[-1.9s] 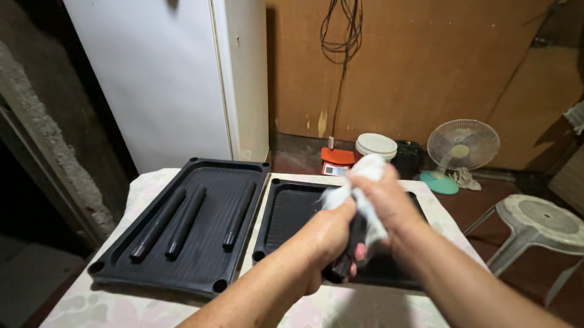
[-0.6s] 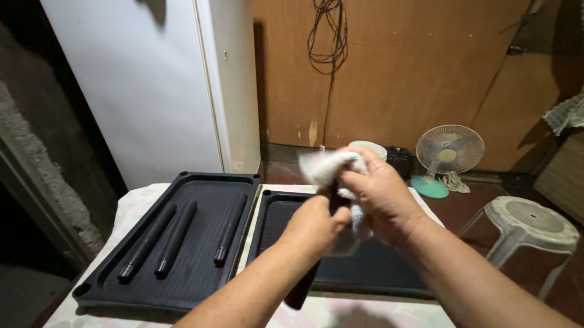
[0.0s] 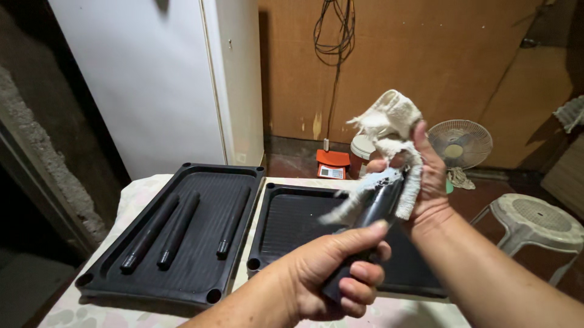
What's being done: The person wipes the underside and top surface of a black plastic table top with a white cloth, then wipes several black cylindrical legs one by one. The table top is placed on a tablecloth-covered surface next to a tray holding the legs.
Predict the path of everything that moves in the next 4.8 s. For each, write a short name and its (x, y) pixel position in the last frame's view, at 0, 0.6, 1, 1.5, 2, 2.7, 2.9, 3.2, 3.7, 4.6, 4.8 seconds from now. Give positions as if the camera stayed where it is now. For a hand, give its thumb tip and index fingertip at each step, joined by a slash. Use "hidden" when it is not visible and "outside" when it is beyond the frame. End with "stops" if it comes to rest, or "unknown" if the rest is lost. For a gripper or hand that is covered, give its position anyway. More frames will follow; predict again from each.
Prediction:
white cloth: (391, 141) (385, 157) (373, 161) (331, 188) (333, 196) (395, 184) (333, 168) (330, 206) (322, 188) (351, 176) (356, 189)
black cylindrical table leg: (363, 235) (364, 226) (356, 223) (345, 236) (331, 234) (359, 215) (338, 217) (319, 208) (309, 200) (278, 160) (293, 161)
left hand: (381, 226)/(372, 252) (389, 253)/(367, 253) (369, 202)/(368, 235) (338, 206)/(355, 227) (333, 201)/(347, 221) (356, 202)/(367, 225) (334, 191)/(346, 207) (315, 178)/(337, 193) (315, 166)/(329, 167) (300, 147)/(310, 152) (339, 168)/(341, 169)
right hand: (418, 123)/(385, 133) (394, 131)/(387, 138) (386, 148)/(367, 154) (345, 185)/(360, 169) (335, 199)/(321, 184) (416, 162)/(389, 162) (349, 178)/(329, 176) (339, 197)/(323, 201) (338, 204)/(327, 177) (366, 170)/(352, 166) (363, 176)/(352, 175)

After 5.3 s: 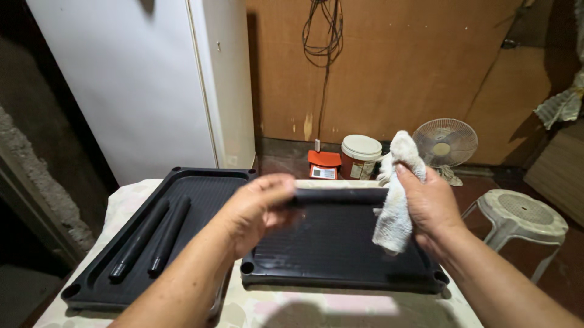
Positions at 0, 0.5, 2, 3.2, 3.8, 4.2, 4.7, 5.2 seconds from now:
white cloth: (398, 190) (404, 175) (401, 195) (376, 185) (355, 211) (380, 223) (384, 207) (399, 177)
black cylindrical table leg: (330, 197) (362, 225) (335, 206) (362, 252) (356, 254) (339, 244) (345, 246) (350, 238)
left hand: (293, 189)/(293, 181) (345, 233)/(351, 222) (334, 208)/(338, 233) (363, 229)/(366, 267) (353, 232)/(356, 278) (333, 249)/(328, 244) (352, 261)/(344, 255) (346, 233)/(349, 248)
right hand: (400, 167)/(391, 166) (407, 176)/(400, 168) (413, 169)/(398, 169) (387, 163)/(367, 166) (359, 193)/(346, 200) (395, 210)/(381, 217) (395, 191)/(392, 191) (408, 163)/(399, 162)

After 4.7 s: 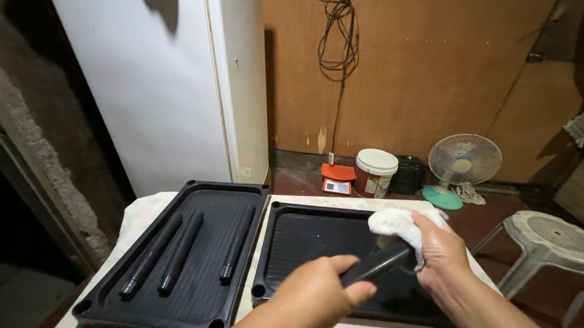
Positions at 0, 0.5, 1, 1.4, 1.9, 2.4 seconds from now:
white cloth: (401, 228) (417, 197) (398, 255) (393, 252) (380, 181) (372, 192)
black cylindrical table leg: (360, 272) (366, 263) (347, 217) (295, 244) (376, 251) (375, 267)
left hand: (368, 289)/(359, 281) (362, 259)/(366, 274) (312, 186)/(320, 198) (290, 221)/(308, 237) (370, 227)/(369, 244) (392, 254)/(365, 259)
right hand: (413, 212)/(409, 211) (428, 183)/(417, 182) (408, 235)/(400, 235) (411, 229)/(387, 232) (378, 189)/(367, 193) (370, 189)/(364, 185)

